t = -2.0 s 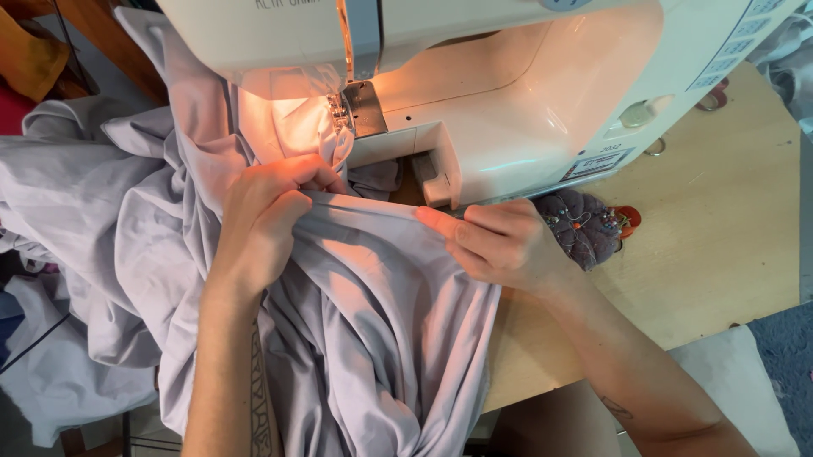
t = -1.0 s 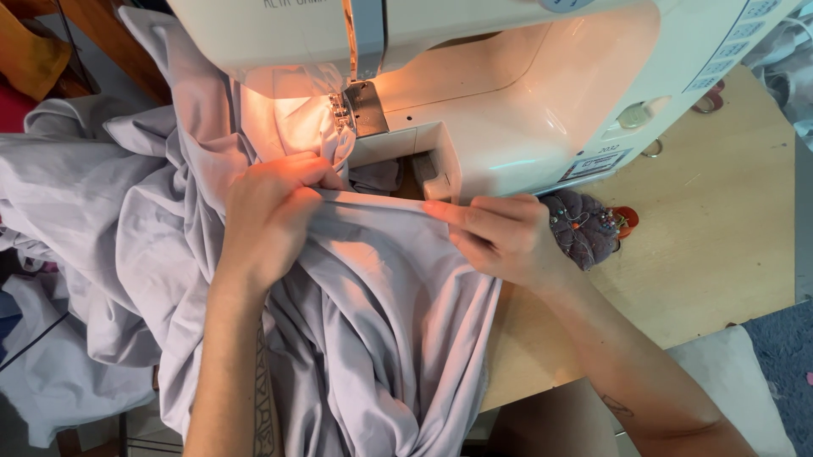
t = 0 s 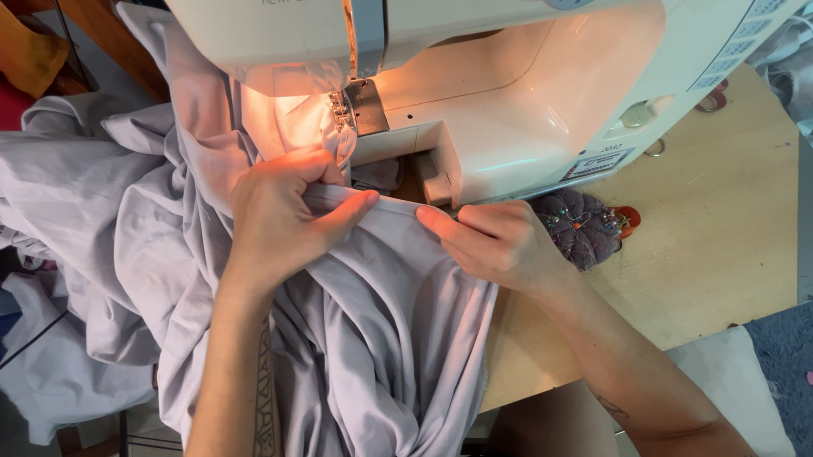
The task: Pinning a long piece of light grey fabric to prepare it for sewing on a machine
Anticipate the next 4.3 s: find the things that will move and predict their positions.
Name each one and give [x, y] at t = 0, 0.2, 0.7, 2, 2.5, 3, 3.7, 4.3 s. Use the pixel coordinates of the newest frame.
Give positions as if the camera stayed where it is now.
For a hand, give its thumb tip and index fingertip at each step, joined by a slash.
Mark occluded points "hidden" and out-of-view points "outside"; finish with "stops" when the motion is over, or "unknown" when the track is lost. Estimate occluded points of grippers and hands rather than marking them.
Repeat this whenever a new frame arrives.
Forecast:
light grey fabric: [305, 279] [306, 278] [305, 281] [309, 284] [310, 283] [309, 284] [326, 291] [343, 302]
left hand: [366, 198]/[328, 199] [378, 200]/[328, 198] [389, 198]/[354, 188] [392, 199]/[339, 197] [395, 205]/[348, 202] [369, 210]/[333, 198] [364, 212]/[379, 170] [437, 223]/[423, 216]
right hand: [453, 223]/[426, 211] [454, 221]/[427, 209] [458, 216]/[430, 206] [460, 225]/[451, 223] [432, 220]/[454, 217] [452, 223]/[454, 222] stops

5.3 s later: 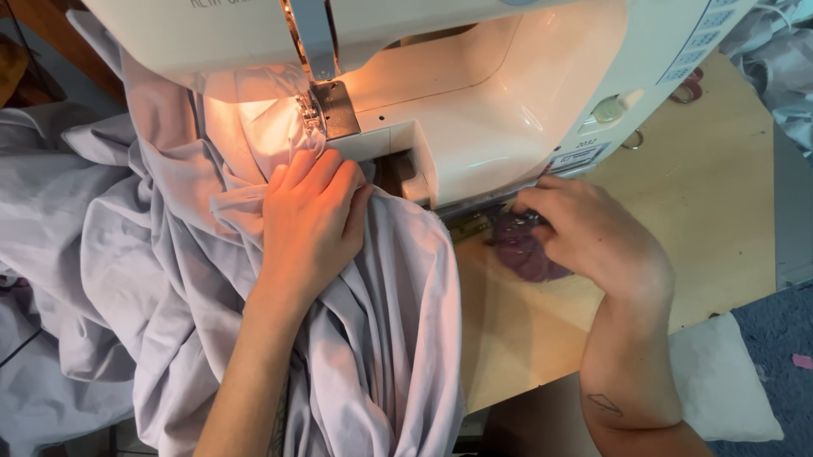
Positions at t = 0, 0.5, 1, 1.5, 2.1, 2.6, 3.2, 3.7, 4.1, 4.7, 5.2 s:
light grey fabric: [311, 298] [311, 307] [309, 309] [308, 309] [308, 312] [300, 315] [300, 319] [297, 322] [298, 324] [296, 318] [296, 328]
purple pincushion with orange loop: [528, 245] [517, 258] [515, 260] [513, 264] [508, 269] [514, 258] stops
yellow-headed sewing pin: hidden hidden hidden hidden hidden [481, 218] [400, 211] [404, 218] [404, 220] [394, 229] hidden
left hand: [367, 190]/[352, 189] [367, 192]/[351, 191] [367, 192]/[351, 191] [366, 194]/[352, 191] [367, 193]/[350, 191] [366, 196]/[350, 196] [385, 209]/[371, 208] [377, 220]/[364, 216] [379, 224]/[366, 216] [369, 238]/[365, 228] [386, 260]/[398, 232]
right hand: [540, 228]/[521, 208] [502, 237]/[508, 218] [505, 238]/[506, 225] [503, 246]/[484, 237] [494, 244]/[491, 234] [492, 218]/[498, 208] [418, 213]/[411, 216] [422, 220]/[427, 230] [417, 221]/[427, 227] [414, 227]/[415, 229] [403, 255]/[442, 245]

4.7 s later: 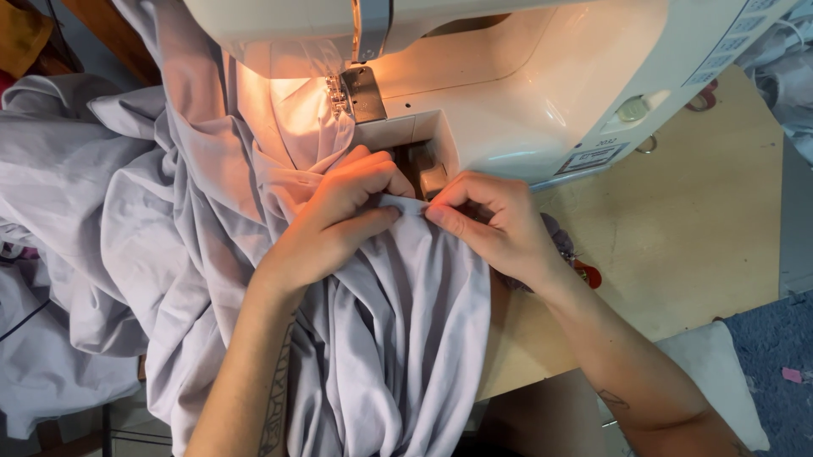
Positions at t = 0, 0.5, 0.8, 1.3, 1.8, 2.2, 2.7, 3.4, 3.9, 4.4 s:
light grey fabric: [320, 294] [320, 305] [309, 287] [314, 293] [287, 291] [281, 282] [283, 279] [275, 276] stops
yellow-headed sewing pin: [424, 211] hidden hidden hidden hidden hidden [430, 308] stops
left hand: [396, 219]/[393, 210] [412, 242]/[426, 215] [285, 151]/[275, 120] [345, 176]/[319, 144] [292, 153]/[276, 124] [293, 168]/[271, 115] [273, 149]/[287, 118] [300, 188]/[299, 128] [302, 180]/[298, 118] [327, 171]/[307, 112]
right hand: [438, 212]/[439, 215] [425, 240]/[463, 233] [436, 297]/[433, 291] [407, 205]/[405, 192] [331, 179]/[337, 187] [356, 177]/[372, 190] [354, 188]/[370, 195] [348, 187]/[338, 151] [353, 186]/[345, 164] [354, 182]/[349, 163]

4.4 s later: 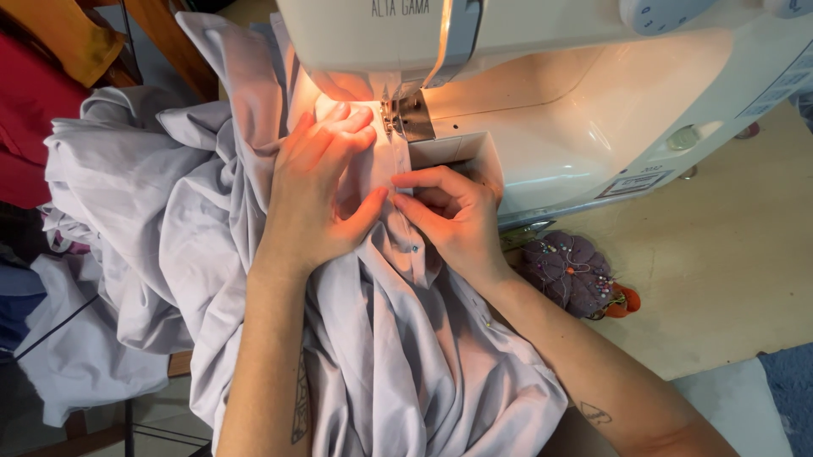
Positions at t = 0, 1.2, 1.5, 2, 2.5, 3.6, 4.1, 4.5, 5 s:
left hand: [382, 190]/[368, 133] [406, 234]/[365, 133] [404, 230]/[365, 140] [377, 184]/[372, 146] [391, 174]/[365, 148] [403, 176]/[369, 139] [398, 172]/[363, 136] [399, 165]/[360, 126] [402, 156]/[361, 117]
right hand: [402, 200]/[398, 182] [416, 192]/[420, 205] [405, 214]/[405, 218] [432, 209]/[434, 226] [407, 222]/[409, 236] [397, 226]/[399, 239] [400, 224]/[402, 237] [400, 213]/[408, 232] [402, 207]/[410, 226]

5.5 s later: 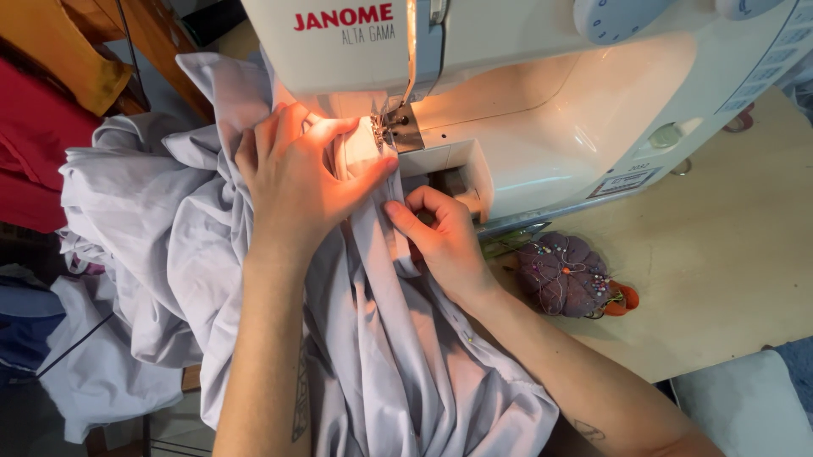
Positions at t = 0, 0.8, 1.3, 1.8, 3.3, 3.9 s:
left hand: [390, 166]/[351, 128] [361, 165]/[340, 126] [344, 193]/[345, 134] [333, 175]/[344, 139] [334, 141]/[346, 124] [329, 149]/[347, 122]
right hand: [393, 207]/[400, 226] [393, 192]/[398, 213] [404, 198]/[408, 211] [401, 201]/[404, 211] [395, 179]/[395, 195] [396, 188]/[399, 208]

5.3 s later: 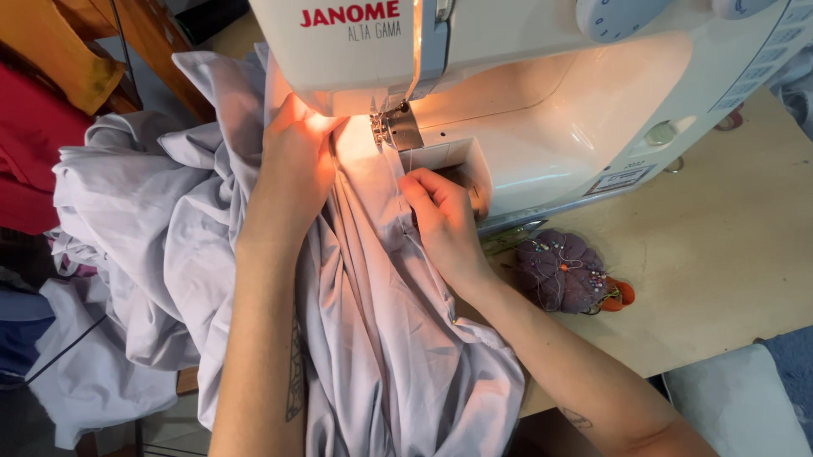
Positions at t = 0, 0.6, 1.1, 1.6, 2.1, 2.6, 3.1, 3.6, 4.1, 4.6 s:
purple pincushion with orange loop: [561, 268] [561, 268] [561, 268] [560, 283] [559, 282] [518, 294] stops
sewing pin: [404, 184] [420, 210] [478, 232] [515, 248] [516, 257] [488, 264] [502, 245] [510, 266] [514, 270] hidden
right hand: [407, 185]/[397, 203] [421, 212]/[418, 219] [491, 231]/[507, 261] [530, 254]/[555, 274] [530, 258]/[548, 269] [495, 270]/[495, 270] [510, 252]/[537, 248] [516, 264]/[555, 283] [517, 271]/[553, 288] [508, 243]/[505, 237]

